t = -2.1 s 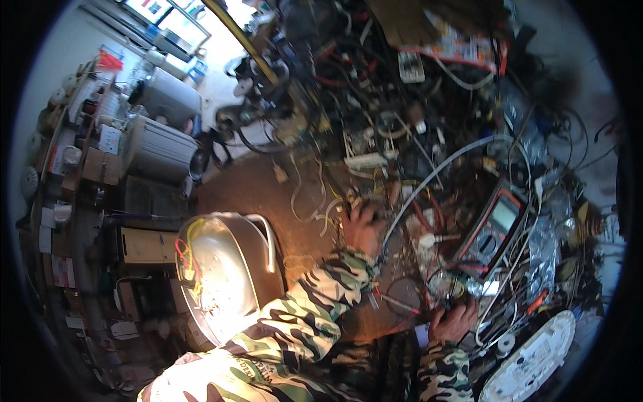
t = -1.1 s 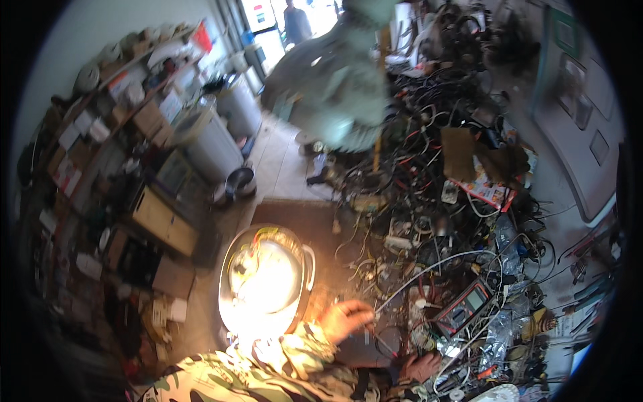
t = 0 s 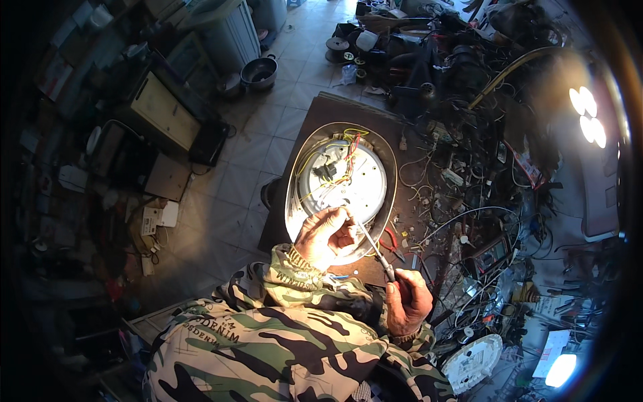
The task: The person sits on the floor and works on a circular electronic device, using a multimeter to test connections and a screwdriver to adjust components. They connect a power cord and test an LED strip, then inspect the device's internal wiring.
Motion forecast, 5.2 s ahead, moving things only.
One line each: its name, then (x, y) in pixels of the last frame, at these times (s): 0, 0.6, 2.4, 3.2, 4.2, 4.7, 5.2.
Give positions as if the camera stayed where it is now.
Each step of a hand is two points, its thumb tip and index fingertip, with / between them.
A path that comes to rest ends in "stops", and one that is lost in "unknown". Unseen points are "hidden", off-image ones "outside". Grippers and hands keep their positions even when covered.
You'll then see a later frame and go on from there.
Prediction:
red-handled screwdriver: (385, 264) (368, 265) (392, 229) (406, 231) (394, 234) stops
left hand: (335, 212)/(347, 214) (334, 211)/(343, 213) (331, 209)/(338, 205) (336, 244)/(336, 238) (339, 227)/(337, 222) (339, 224)/(337, 227) (339, 224)/(337, 227)
right hand: (388, 284)/(398, 272) (368, 285)/(376, 271) (413, 238)/(413, 230) (420, 237)/(420, 231) (405, 242)/(415, 235) (403, 244)/(413, 236) (400, 244)/(409, 236)

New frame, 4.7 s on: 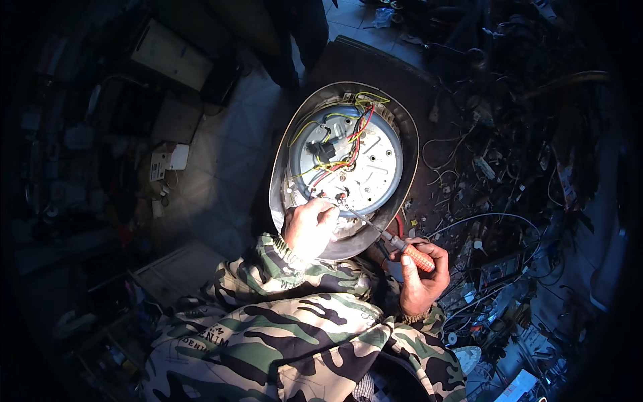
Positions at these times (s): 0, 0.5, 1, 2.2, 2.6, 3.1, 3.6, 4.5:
red-handled screwdriver: (396, 241) (392, 240) (384, 250) (375, 251) (378, 244) (376, 241) (380, 239) (372, 234)
left hand: (336, 210)/(335, 212) (336, 211)/(335, 212) (337, 211)/(334, 212) (339, 213)/(334, 209) (340, 211)/(335, 209) (340, 213)/(337, 208) (341, 216)/(335, 212) (343, 212)/(339, 199)
right hand: (404, 256)/(418, 248) (401, 254)/(414, 246) (385, 265)/(400, 258) (376, 264)/(386, 258) (380, 260)/(392, 252) (380, 259)/(390, 248) (379, 258)/(396, 240) (378, 253)/(388, 237)

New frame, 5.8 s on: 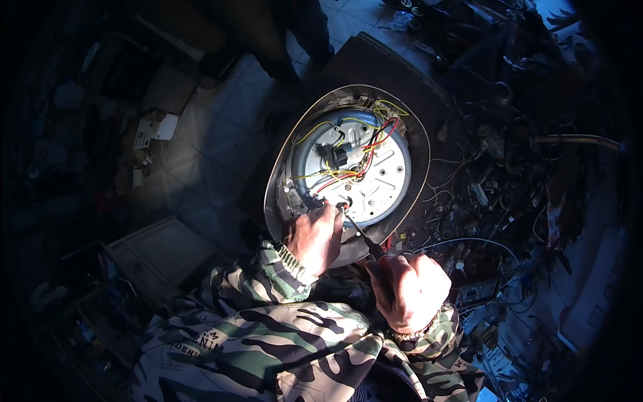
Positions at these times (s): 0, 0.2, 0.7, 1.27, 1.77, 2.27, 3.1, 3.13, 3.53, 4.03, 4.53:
circuit board on black plastic bracket: hidden hidden hidden hidden hidden (270, 236) (263, 244) (264, 248) (292, 268) (291, 263) (292, 262)
left hand: (342, 218)/(340, 211) (339, 219)/(335, 211) (340, 218)/(337, 206) (338, 217)/(337, 202) (340, 223)/(339, 213) (272, 234)/(272, 220) (258, 254)/(256, 230) (257, 258)/(254, 233) (279, 277)/(276, 244) (288, 265)/(284, 232) (288, 262)/(287, 230)
right hand: (372, 270)/(391, 257) (371, 269)/(390, 255) (372, 269)/(390, 256) (371, 264)/(386, 254) (379, 265)/(389, 254) (384, 263)/(385, 252) (375, 261)/(379, 252) stops

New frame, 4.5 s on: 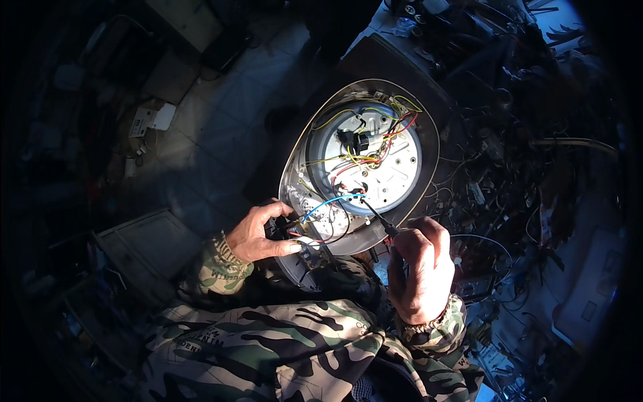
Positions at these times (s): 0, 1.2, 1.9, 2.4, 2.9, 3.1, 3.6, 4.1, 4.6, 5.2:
red-handled screwdriver: (390, 229) (392, 228) (391, 228) (389, 229) (387, 226) (388, 225) (391, 226) (391, 227) (391, 227) (458, 247)
circuit board on black plastic bracket: (302, 253) (297, 256) (289, 257) (285, 255) (287, 253) (288, 253) (290, 252) (289, 254) (289, 253) (296, 261)
left hand: (299, 253)/(296, 220) (289, 257)/(282, 229) (285, 256)/(282, 233) (286, 256)/(281, 236) (289, 254)/(287, 231) (289, 254)/(287, 229) (291, 253)/(290, 226) (291, 255)/(291, 226) (292, 254)/(292, 226) (284, 262)/(292, 232)
right hand: (393, 246)/(403, 238) (395, 242)/(408, 236) (393, 246)/(404, 236) (394, 243)/(404, 239) (390, 241)/(401, 236) (390, 243)/(401, 235) (392, 245)/(404, 238) (397, 246)/(406, 244) (398, 243)/(406, 244) (462, 254)/(462, 247)

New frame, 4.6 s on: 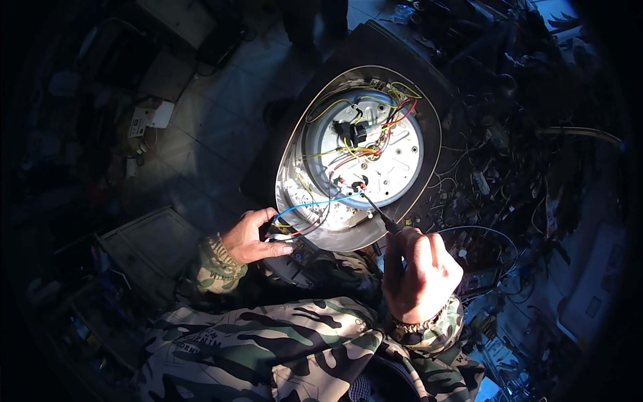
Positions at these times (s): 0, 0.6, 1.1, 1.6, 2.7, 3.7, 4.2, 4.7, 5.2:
red-handled screwdriver: (391, 225) (463, 239) (415, 235) (406, 238) stops
circuit board on black plastic bracket: (289, 249) (296, 257) (301, 259) (324, 271) (318, 267) (332, 261) (337, 254) (330, 248) (328, 246)
left hand: (292, 251)/(291, 221) (284, 259)/(292, 227) (283, 255)/(290, 226) (311, 260)/(314, 244) (294, 256)/(304, 238) (310, 283)/(319, 254) (317, 271)/(318, 247) (302, 258)/(298, 231) (345, 149)/(331, 114)
right hand: (399, 240)/(408, 241) (466, 247)/(466, 239) (411, 243)/(422, 238) (371, 282)/(360, 269) (328, 288)/(341, 273) (355, 276)/(360, 258) (355, 273)/(361, 254) (360, 260)/(367, 242) (372, 258)/(377, 245)

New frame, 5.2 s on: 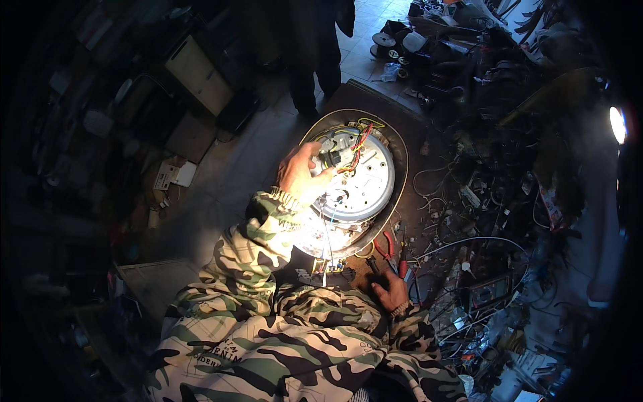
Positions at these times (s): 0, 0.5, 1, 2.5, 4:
oval rice cooker body with exposed wiring: (344, 183) (343, 187) (330, 180) (320, 175) (320, 175)
black power socket with wires: (328, 159) (322, 146) (321, 149) (301, 133) (307, 142)
left hand: (325, 174)/(312, 148) (323, 151)/(319, 143) (319, 153)/(314, 144) (298, 135)/(298, 128) (299, 146)/(297, 136)
right hand: (373, 284)/(376, 272) (397, 289)/(401, 283) (400, 286)/(407, 282) (474, 334)/(466, 336) unknown

